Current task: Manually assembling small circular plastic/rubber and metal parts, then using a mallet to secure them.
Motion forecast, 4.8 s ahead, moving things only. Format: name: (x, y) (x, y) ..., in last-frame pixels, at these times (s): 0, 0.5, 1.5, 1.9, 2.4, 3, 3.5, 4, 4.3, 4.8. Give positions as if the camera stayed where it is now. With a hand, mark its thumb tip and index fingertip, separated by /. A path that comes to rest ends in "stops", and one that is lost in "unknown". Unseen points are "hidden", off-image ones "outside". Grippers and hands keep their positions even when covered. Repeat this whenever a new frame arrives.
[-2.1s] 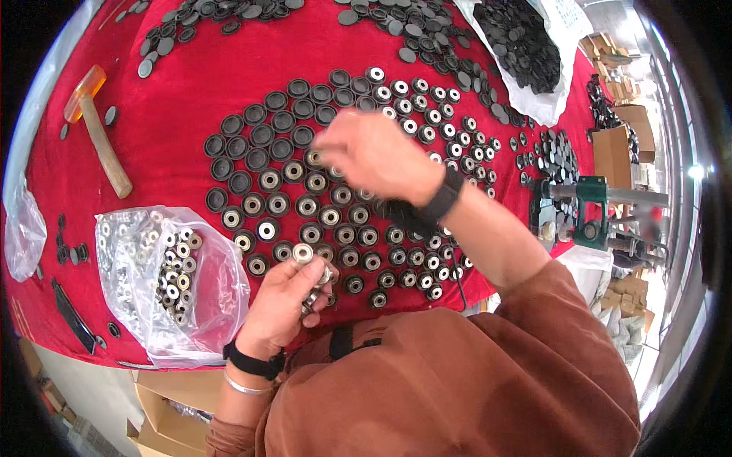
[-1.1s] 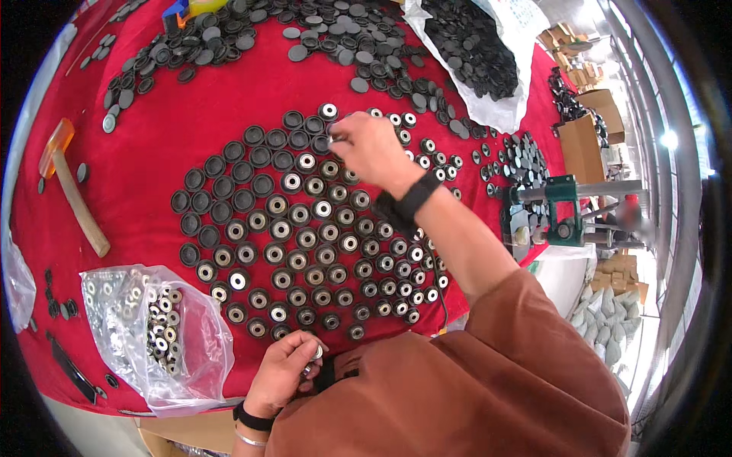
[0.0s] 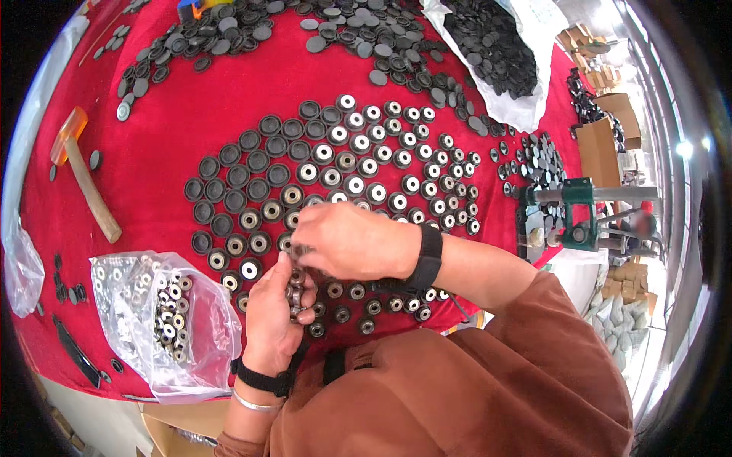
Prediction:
handful of metal bearings: (295, 292) (296, 300) (288, 292) (288, 292) (273, 275) (276, 280) (278, 281) (279, 282) (278, 271) (281, 285)
metal bearing: (297, 250) (332, 111) stops
left hand: (279, 253)/(302, 262) (285, 262)/(304, 262) (278, 249)/(292, 244) (273, 251)/(292, 250) (245, 241)/(277, 230) (253, 250)/(279, 245) (258, 251)/(279, 246) (256, 252)/(278, 247) (250, 244)/(280, 233) (254, 252)/(282, 238)
right hand: (309, 250)/(305, 238) (333, 119)/(338, 112) (315, 156)/(314, 146) (320, 136)/(321, 131) (288, 251)/(281, 239) (310, 121)/(313, 114) (312, 114)/(311, 109) (321, 123)/(321, 118) (307, 155)/(308, 147) (302, 277)/(295, 270)

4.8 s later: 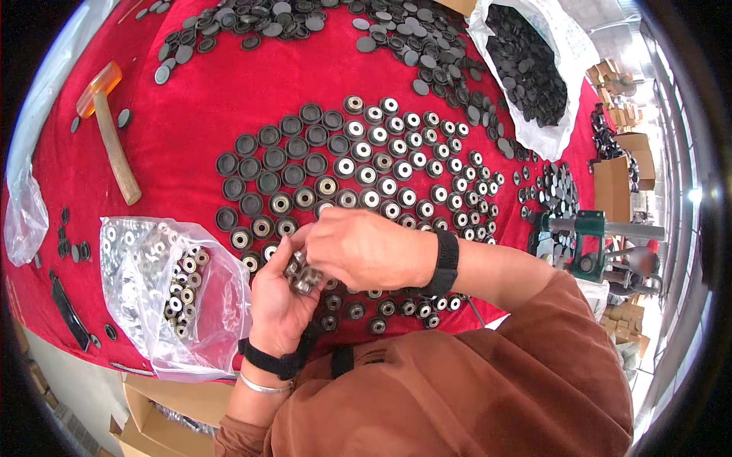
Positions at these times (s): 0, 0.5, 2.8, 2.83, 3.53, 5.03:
handful of metal bearings: (302, 274) (309, 274) (296, 257) (293, 258) (303, 278) (296, 267)
left hand: (279, 237)/(310, 227) (285, 237)/(320, 228) (268, 225)/(304, 213) (266, 225)/(301, 212) (282, 234)/(315, 226) (270, 234)/(301, 222)
right hand: (327, 268)/(322, 260) (333, 272)/(325, 261) (324, 146)/(323, 136) (319, 167)/(313, 156) (322, 155)/(327, 137) (323, 269)/(310, 247)

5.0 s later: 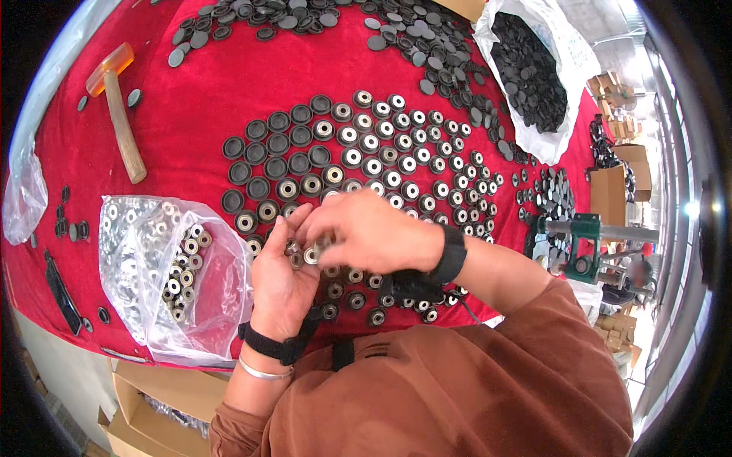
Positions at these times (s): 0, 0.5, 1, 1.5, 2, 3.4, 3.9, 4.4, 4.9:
handful of metal bearings: (300, 252) (298, 260) (298, 259) (306, 255) (286, 252) (287, 260) (270, 262) (255, 263) hidden
metal bearing: (323, 241) (323, 152) (328, 152) (323, 152) (332, 150) stops
metal bearing: hidden hidden hidden hidden (301, 252) (310, 158) stops
left hand: (276, 218)/(308, 208) (276, 223)/(305, 216) (279, 223)/(306, 215) (284, 218)/(312, 209) (262, 219)/(292, 200) (260, 225)/(289, 210) (216, 245)/(234, 229) (224, 232)/(255, 211) (241, 238)/(277, 220)
right hand: (328, 254)/(316, 231) (323, 164)/(328, 146) (329, 160)/(333, 148) (326, 159)/(333, 148) (312, 261)/(304, 249) (297, 257)/(289, 249) (280, 166)/(279, 159) (278, 176)/(278, 171) (265, 217)/(262, 203)

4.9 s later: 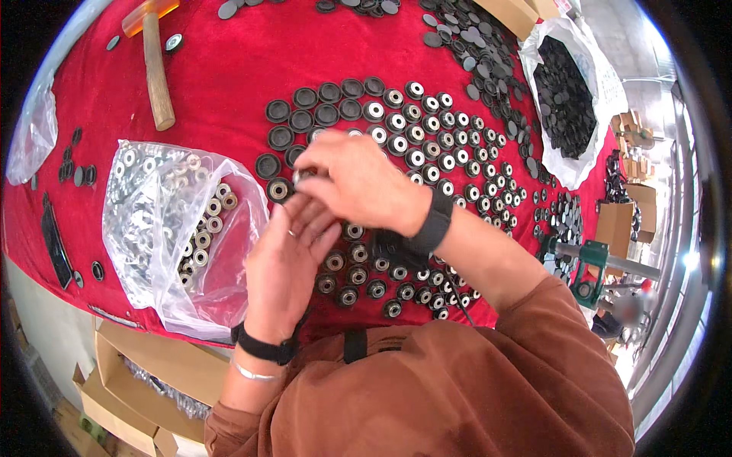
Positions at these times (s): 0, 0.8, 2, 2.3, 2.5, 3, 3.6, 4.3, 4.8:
handful of metal bearings: hidden hidden hidden hidden hidden hidden hidden (193, 226) (217, 233)
clear plastic bag of bearings: (181, 234) (185, 232) (173, 224) (176, 225) (177, 230) (175, 222) (176, 220) (164, 245) (174, 232)
metal bearing: (303, 176) (296, 157) hidden hidden hidden (299, 156) stops
metal bearing: hidden hidden hidden hidden hidden hidden hidden (199, 257) (253, 284)
left hand: (275, 207)/(314, 195) (216, 254)/(204, 235) (210, 285)/(206, 282) (216, 289)/(211, 287) (226, 289)/(220, 285) (239, 202)/(215, 180) (208, 188)/(194, 181) (163, 194)/(173, 185) (207, 221)/(211, 198)
right hand: (304, 189)/(302, 174) (302, 168)/(313, 160) (272, 169)/(277, 160) (272, 171)/(275, 166) (267, 168)/(273, 164) (301, 237)/(304, 213) (421, 346)/(432, 328) (264, 292)/(262, 270) (266, 279)/(256, 259)

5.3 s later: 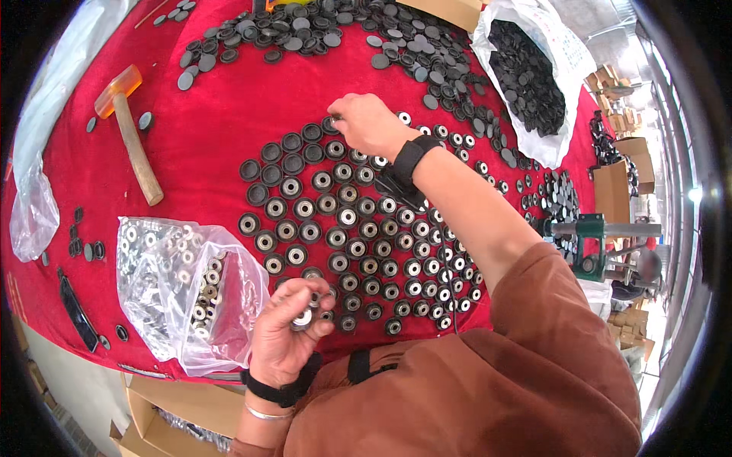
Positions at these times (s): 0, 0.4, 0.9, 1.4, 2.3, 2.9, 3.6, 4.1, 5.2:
handful of metal bearings: (304, 312) (314, 300) (295, 260) (297, 261) (293, 258) (287, 257) (289, 257) (287, 251) (289, 258)
metal bearing: hidden hidden (301, 244) (304, 204) (310, 155) stops
left hand: (296, 291)/(305, 286) (311, 276)/(322, 273) (273, 231)/(295, 218) (273, 224)/(297, 213) (273, 228)/(295, 219) (258, 222)/(287, 213) (257, 225)/(294, 211) (251, 221)/(290, 203) (255, 228)/(292, 223)
right hand: (335, 125)/(333, 115) (332, 131)/(331, 126) (330, 135)/(330, 130) (318, 247)/(305, 239) (320, 161)/(319, 155) (304, 244)/(291, 235) (312, 132)/(314, 126) (296, 186)/(289, 176) (296, 170)/(291, 159)

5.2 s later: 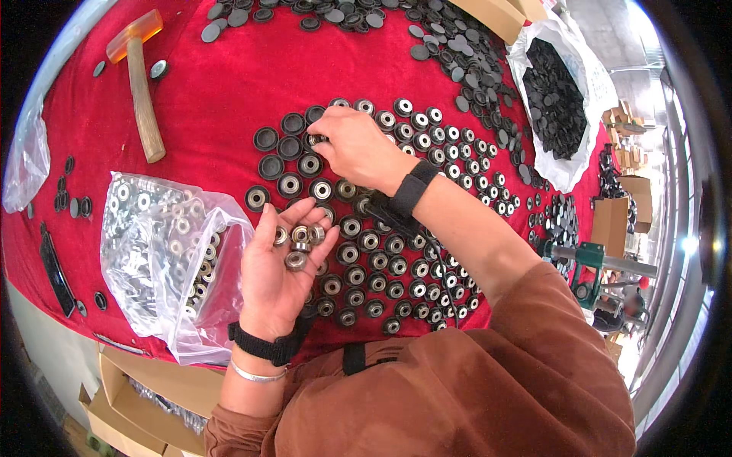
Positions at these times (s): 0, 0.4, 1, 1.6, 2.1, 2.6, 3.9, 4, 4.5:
handful of metal bearings: (299, 242) (300, 240) (297, 238) (294, 241) (290, 241) (285, 245) (288, 253) (285, 253) (272, 257)
round black cap: (316, 115) (314, 114) (309, 83) stops
metal bearing: hidden (316, 230) (300, 166) (291, 121) (281, 123) stops
metal bearing: hidden hidden hidden hidden hidden (275, 234) (288, 149) (288, 149) hidden
metal bearing: hidden hidden hidden hidden hidden hidden (285, 236) (281, 234) (268, 169)
left hand: (265, 204)/(307, 204) (262, 202)/(309, 199) (260, 204)/(306, 196) (261, 202)/(307, 199) (260, 206)/(297, 202) (255, 204)/(290, 195) (247, 208)/(297, 199) (242, 210)/(292, 201) (235, 215)/(276, 208)
right hand: (318, 147)/(314, 133) (315, 146)/(314, 139) (333, 227)/(326, 218) (297, 128)/(300, 121) (275, 185)/(262, 165) (284, 243)/(261, 220) (311, 243)/(290, 231) (307, 235)/(288, 224) (277, 173)/(279, 167)

